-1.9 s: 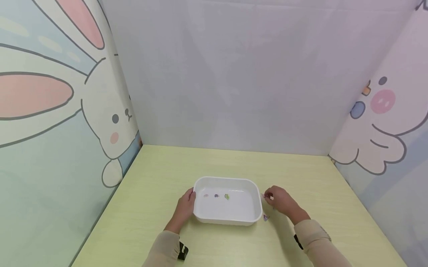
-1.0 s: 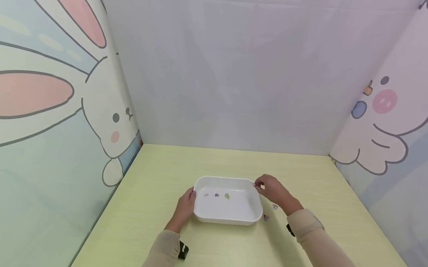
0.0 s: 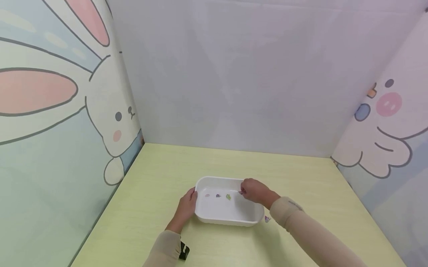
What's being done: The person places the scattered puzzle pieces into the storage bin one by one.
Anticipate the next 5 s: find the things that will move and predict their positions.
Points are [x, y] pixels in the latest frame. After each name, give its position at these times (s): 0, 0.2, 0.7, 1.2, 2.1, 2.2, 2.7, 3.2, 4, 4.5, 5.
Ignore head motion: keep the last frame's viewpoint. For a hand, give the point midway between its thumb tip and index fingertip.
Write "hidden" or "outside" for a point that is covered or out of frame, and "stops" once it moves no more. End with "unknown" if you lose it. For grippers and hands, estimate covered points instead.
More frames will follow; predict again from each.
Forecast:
right hand: [244, 197] [244, 198] [242, 199] [241, 200] [241, 199] [241, 198] [246, 190] [259, 190] [276, 203] [278, 210] [278, 210]

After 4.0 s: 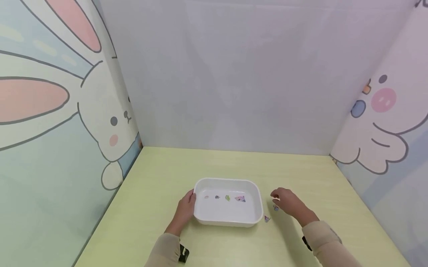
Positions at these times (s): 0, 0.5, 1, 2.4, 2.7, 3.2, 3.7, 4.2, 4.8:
small blue and pink puzzle piece: [276, 208] [275, 206] [275, 206] [274, 199] [272, 195] [256, 186] [239, 183] [225, 185] [212, 194]
right hand: [274, 202] [276, 209] [276, 210] [275, 203] [273, 199] [256, 190] [239, 188] [223, 190] [212, 198]

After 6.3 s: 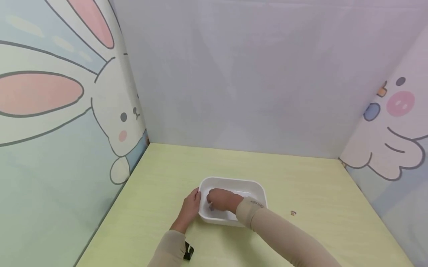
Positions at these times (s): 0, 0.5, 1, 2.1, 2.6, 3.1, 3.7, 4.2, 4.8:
right hand: [210, 209] [212, 203] [219, 192] [255, 190] [269, 197] [277, 210] [274, 222] [271, 224] [272, 224]

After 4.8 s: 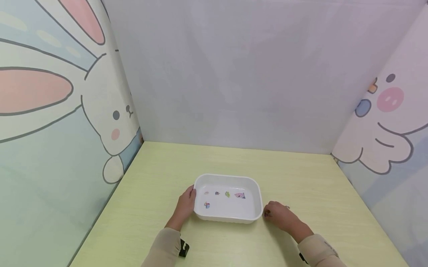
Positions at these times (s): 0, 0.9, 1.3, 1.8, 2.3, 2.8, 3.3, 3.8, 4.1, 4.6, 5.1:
small purple triangular puzzle piece: [265, 214] [269, 209] [272, 200] [265, 192] [254, 187] [236, 189] [222, 193] [217, 199] [217, 203] stops
right hand: [266, 220] [270, 214] [272, 206] [267, 197] [254, 193] [235, 195] [222, 198] [218, 204] [219, 206] stops

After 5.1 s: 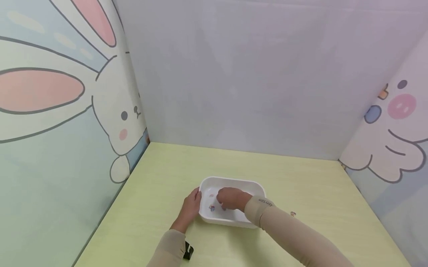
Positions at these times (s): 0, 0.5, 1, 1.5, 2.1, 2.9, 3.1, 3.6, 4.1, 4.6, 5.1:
right hand: [224, 210] [225, 204] [229, 197] [239, 190] [260, 188] [282, 200] [287, 203] [293, 213] [295, 216] stops

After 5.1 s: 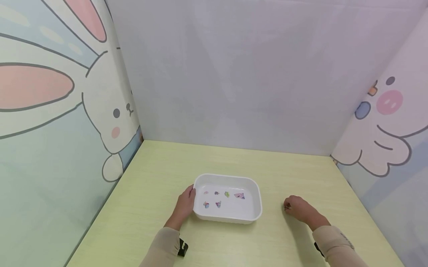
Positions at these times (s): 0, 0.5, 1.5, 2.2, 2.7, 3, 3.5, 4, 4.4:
small orange and purple puzzle piece: [286, 208] [287, 207] [284, 205] [281, 198] [278, 193] [272, 189] [256, 185] [242, 187] [234, 193]
right hand: [288, 213] [287, 214] [286, 211] [282, 203] [278, 198] [273, 194] [257, 189] [243, 192] [236, 198]

